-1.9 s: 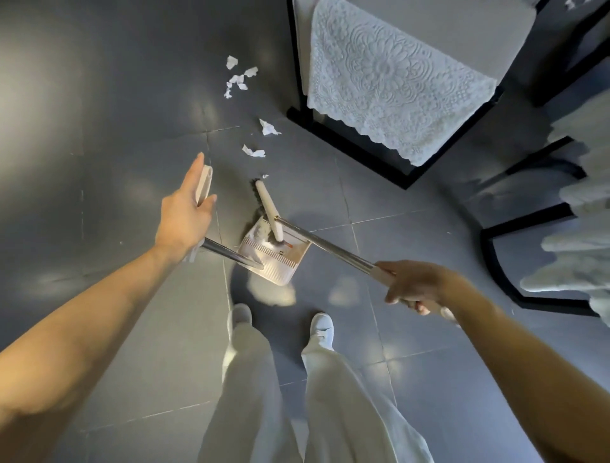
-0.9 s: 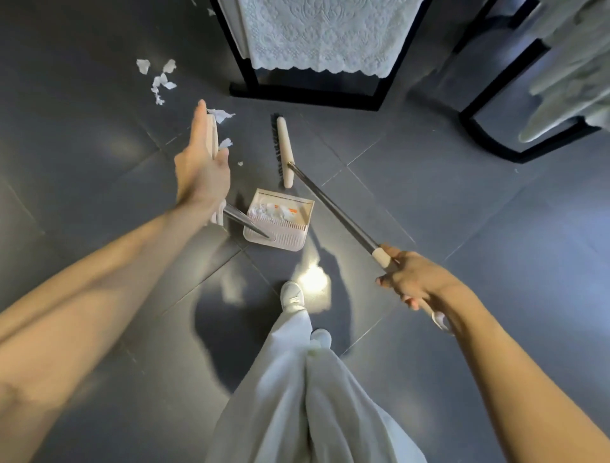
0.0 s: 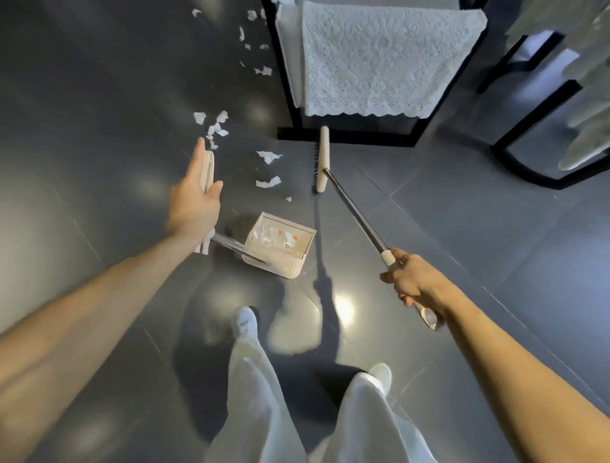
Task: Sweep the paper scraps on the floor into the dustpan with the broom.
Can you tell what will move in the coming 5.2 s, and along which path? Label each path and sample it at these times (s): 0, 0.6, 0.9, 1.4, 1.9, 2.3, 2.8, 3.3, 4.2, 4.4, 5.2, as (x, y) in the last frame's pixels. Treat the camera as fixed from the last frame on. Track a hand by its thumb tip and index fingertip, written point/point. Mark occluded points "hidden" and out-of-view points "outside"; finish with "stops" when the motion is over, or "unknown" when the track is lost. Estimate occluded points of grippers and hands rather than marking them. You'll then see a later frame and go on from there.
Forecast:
long-handled broom: (356, 213) (235, 190) (222, 177) (238, 123) (242, 131) (238, 167) (187, 155) (152, 128) (142, 42) (164, 30) (133, 40)
beige long-handled dustpan: (279, 246) (181, 184) (175, 176) (175, 145) (181, 136) (164, 157) (132, 152) (88, 147) (93, 66) (102, 51) (39, 19)
white paper scrap: (269, 157) (269, 157) (269, 157) (197, 92) (190, 110) (185, 124) (185, 124) (185, 124) hidden hidden hidden
white paper scrap: (269, 182) (256, 193) hidden hidden hidden hidden hidden hidden hidden hidden hidden
left hand: (215, 181)/(197, 138) (138, 108)/(126, 69) (128, 106)/(115, 67) (123, 83)/(108, 45) (128, 82)/(118, 44) (132, 92)/(129, 52) (98, 89)/(89, 49) (30, 86)/(11, 47) (27, 16)/outside outside outside
right hand: (385, 276)/(384, 251) (267, 236)/(262, 222) (263, 225)/(255, 205) (268, 150)/(265, 147) (274, 180)/(277, 160) (248, 212)/(255, 199) (205, 207)/(207, 195) (170, 161)/(177, 157) (159, 79)/(167, 73) (184, 55)/(188, 52) (136, 67)/(150, 64)

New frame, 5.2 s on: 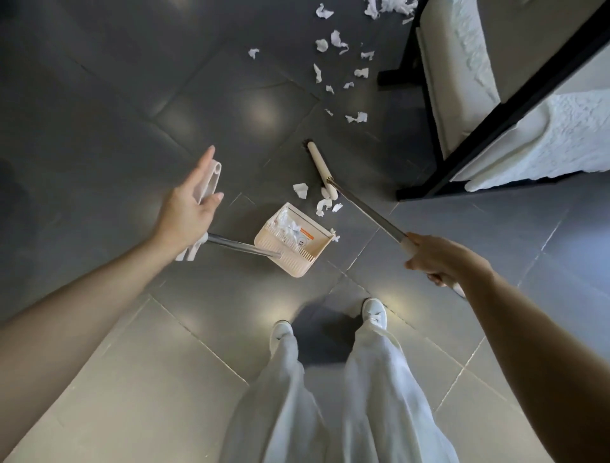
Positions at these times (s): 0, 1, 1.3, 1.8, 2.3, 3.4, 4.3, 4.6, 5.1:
long-handled broom: (369, 211) (354, 285) (330, 300) (312, 272) (280, 238) (352, 48) (265, 72) (220, 88) (235, 38)
beige long-handled dustpan: (293, 241) (260, 282) (263, 284) (246, 276) (230, 241) (252, 30) (186, 46) (186, 59) (188, 33)
left hand: (219, 193)/(216, 147) (220, 212)/(217, 169) (231, 207)/(230, 163) (194, 202)/(186, 158) (176, 160)/(158, 116) outside outside outside outside
right hand: (407, 264)/(404, 243) (390, 375)/(391, 329) (349, 371)/(348, 349) (339, 347)/(343, 306) (317, 283)/(317, 268) (371, 85)/(369, 87) (258, 110)/(270, 108) (219, 127)/(238, 117) (237, 82)/(252, 73)

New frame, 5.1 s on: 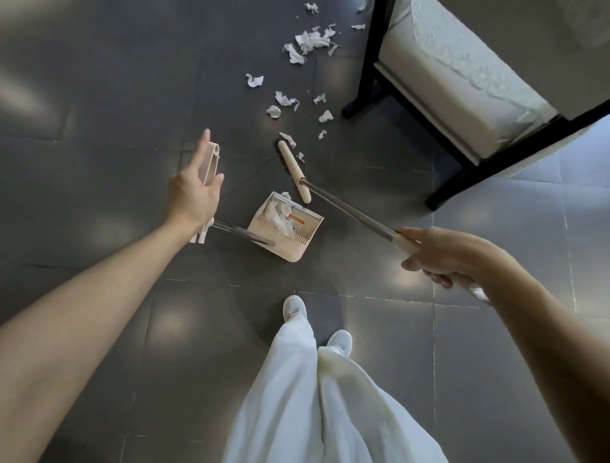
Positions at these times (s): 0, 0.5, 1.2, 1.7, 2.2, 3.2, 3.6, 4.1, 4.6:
long-handled broom: (351, 211) (351, 108) (309, 98) (267, 175) (246, 105) (147, 130) (73, 171) (80, 54) outside
beige long-handled dustpan: (284, 228) (262, 141) (219, 148) (207, 173) (197, 156) (29, 168) (12, 171) (33, 74) outside
left hand: (220, 174)/(202, 129) (188, 84)/(165, 33) (155, 123)/(135, 78) (163, 104)/(143, 60) (122, 98)/(97, 54) outside outside outside outside
right hand: (405, 262)/(392, 236) (386, 153)/(382, 141) (348, 123)/(342, 120) (313, 209)/(305, 185) (298, 139)/(287, 114) (176, 157)/(182, 151) (99, 200)/(108, 183) (115, 90)/(121, 68) outside

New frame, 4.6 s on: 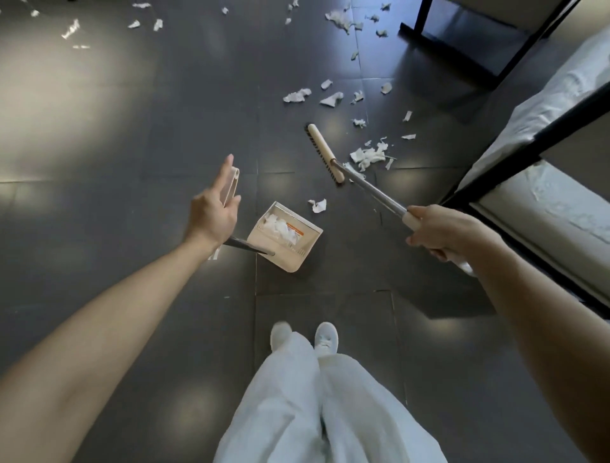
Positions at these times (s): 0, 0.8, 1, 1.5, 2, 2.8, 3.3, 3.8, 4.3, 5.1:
long-handled broom: (372, 189) (353, 151) (364, 133) (452, 46) (444, 57) (409, 72) (386, 102) (388, 116) (410, 173) (350, 107)
beige long-handled dustpan: (284, 238) (297, 142) (309, 131) (363, 73) (382, 53) (355, 66) (340, 80) (341, 95) (343, 142) (279, 111)
left hand: (236, 197)/(224, 154) (285, 87)/(285, 48) (294, 75)/(295, 36) (336, 30)/outside (351, 15)/outside (340, 21)/outside (335, 35)/(351, 2) (327, 44)/(341, 11) (325, 78)/(337, 44) (252, 58)/(255, 20)
right hand: (411, 239)/(407, 222) (394, 183)/(386, 167) (415, 164)/(404, 147) (474, 80)/(469, 79) (476, 78)/(466, 71) (448, 107)/(438, 91) (403, 130)/(399, 129) (415, 163)/(413, 144) (413, 216)/(418, 203) (361, 153)/(361, 142)

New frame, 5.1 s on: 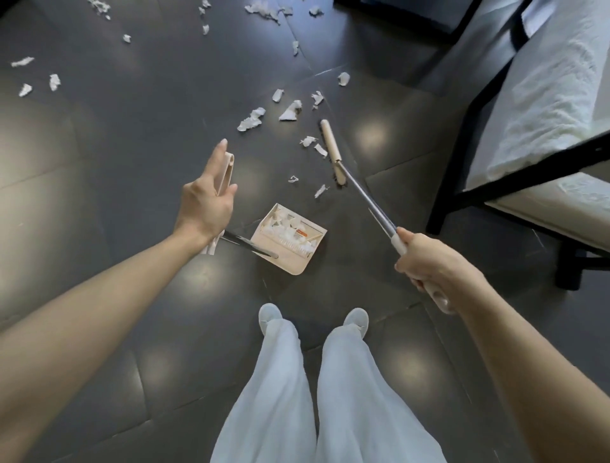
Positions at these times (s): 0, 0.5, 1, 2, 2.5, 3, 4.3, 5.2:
long-handled broom: (367, 198) (272, 203) (310, 104) (326, 32) (314, 43) (308, 77) (249, 10) outside
beige long-handled dustpan: (288, 240) (234, 208) (227, 134) (268, 33) (260, 58) (242, 79) (212, 24) outside
left hand: (231, 186)/(218, 140) (191, 136)/(170, 93) (182, 86)/(160, 37) (232, 3)/outside (220, 12)/outside (210, 30)/outside outside outside
right hand: (407, 263)/(394, 235) (324, 248)/(308, 220) (359, 149)/(349, 121) (370, 51)/(354, 48) (367, 67)/(354, 51) (334, 107)/(336, 105) (294, 15)/(288, 22) outside

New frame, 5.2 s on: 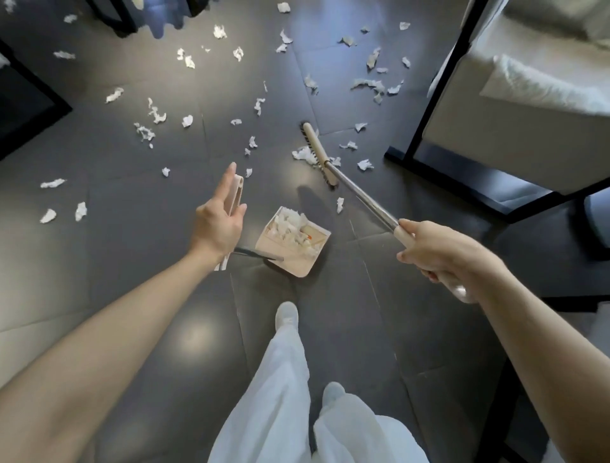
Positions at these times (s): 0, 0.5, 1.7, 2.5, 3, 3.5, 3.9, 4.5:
long-handled broom: (364, 197) (335, 187) (405, 101) (365, 61) (359, 63) (325, 84) (341, 68) (368, 73)
beige long-handled dustpan: (292, 242) (286, 187) (315, 112) (284, 70) (286, 61) (281, 73) (288, 74) (307, 66)
left hand: (241, 205)/(229, 163) (272, 132)/(267, 94) (272, 65)/(267, 28) (256, 36)/outside (254, 28)/outside (257, 21)/outside (264, 30)/(268, 0) (290, 20)/outside
right hand: (405, 252)/(396, 230) (371, 224)/(361, 219) (428, 137)/(423, 132) (391, 88)/(389, 88) (384, 92)/(382, 91) (375, 97)/(355, 101) (392, 93)/(374, 87) (393, 92)/(386, 97)

